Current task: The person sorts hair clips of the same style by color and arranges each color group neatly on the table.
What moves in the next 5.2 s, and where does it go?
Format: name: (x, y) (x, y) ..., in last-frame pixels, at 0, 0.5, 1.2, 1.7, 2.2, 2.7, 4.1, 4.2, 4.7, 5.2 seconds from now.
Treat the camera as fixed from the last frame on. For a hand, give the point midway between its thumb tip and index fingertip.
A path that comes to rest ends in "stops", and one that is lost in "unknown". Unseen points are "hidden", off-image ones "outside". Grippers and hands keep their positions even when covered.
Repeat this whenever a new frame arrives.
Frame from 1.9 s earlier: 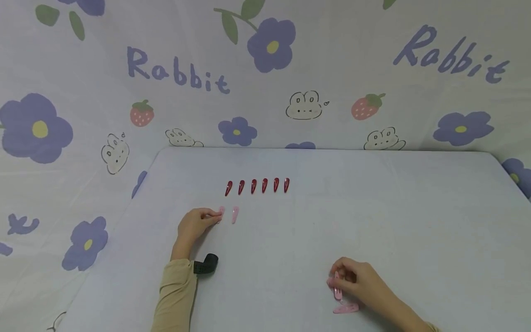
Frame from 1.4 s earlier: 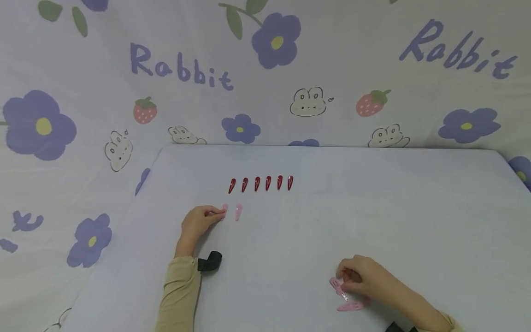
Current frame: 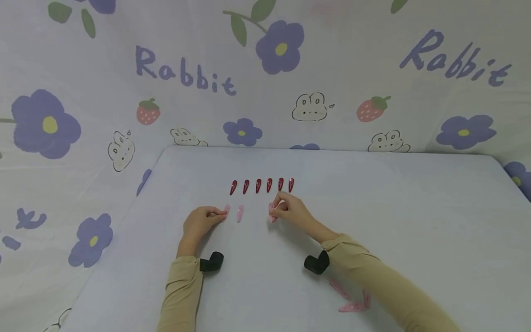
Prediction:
pink hair clip: (271, 213) (255, 213) stops
right hand: (276, 206) (264, 206) (261, 206) (260, 206) (257, 208) (270, 207) (334, 268) (333, 269) (331, 275) (334, 277)

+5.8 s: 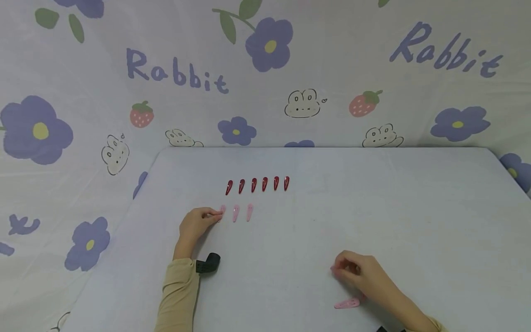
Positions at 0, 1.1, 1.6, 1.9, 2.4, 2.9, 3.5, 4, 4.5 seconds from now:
pink hair clip: (336, 271) (333, 254) (304, 230) (287, 217) (268, 205) (263, 208) stops
right hand: (332, 262) (330, 239) (305, 218) (290, 207) (273, 195) (269, 200) (268, 201) stops

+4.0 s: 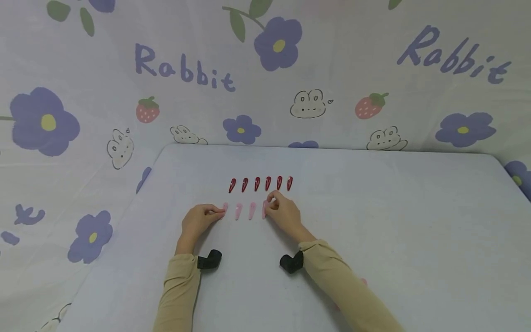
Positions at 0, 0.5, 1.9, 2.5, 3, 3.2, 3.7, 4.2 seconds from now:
pink hair clip: (364, 282) (364, 282) (364, 282) (364, 282) (370, 291) (367, 285) (369, 271) (365, 266)
right hand: (272, 202) (272, 204) (307, 229) (356, 258) (362, 273) (361, 269) (361, 258) (357, 250)

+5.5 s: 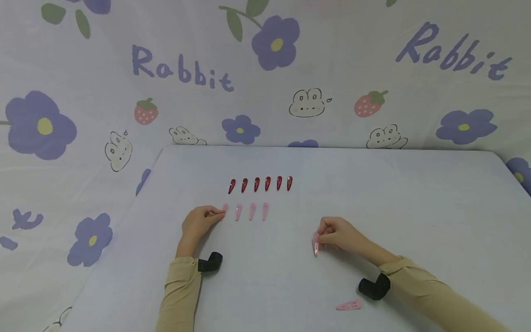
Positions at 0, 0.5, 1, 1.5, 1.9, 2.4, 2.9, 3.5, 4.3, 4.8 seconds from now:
pink hair clip: (316, 243) (293, 219) (282, 210) (278, 210) stops
right hand: (318, 232) (297, 208) (287, 201) (284, 202) (283, 201) (283, 201) (283, 201) (287, 207) (317, 234) (342, 254)

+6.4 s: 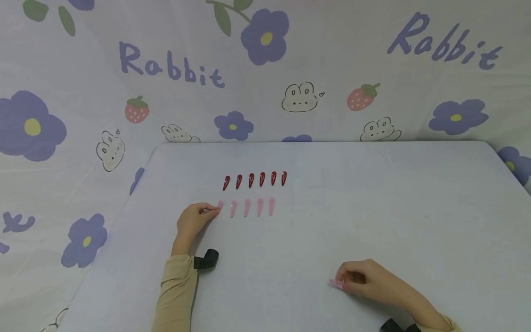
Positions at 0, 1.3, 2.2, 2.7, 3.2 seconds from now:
pink hair clip: (339, 285) (347, 269) (315, 218) (288, 204) (285, 203)
right hand: (338, 274) (343, 260) (315, 212) (292, 200) (290, 200)

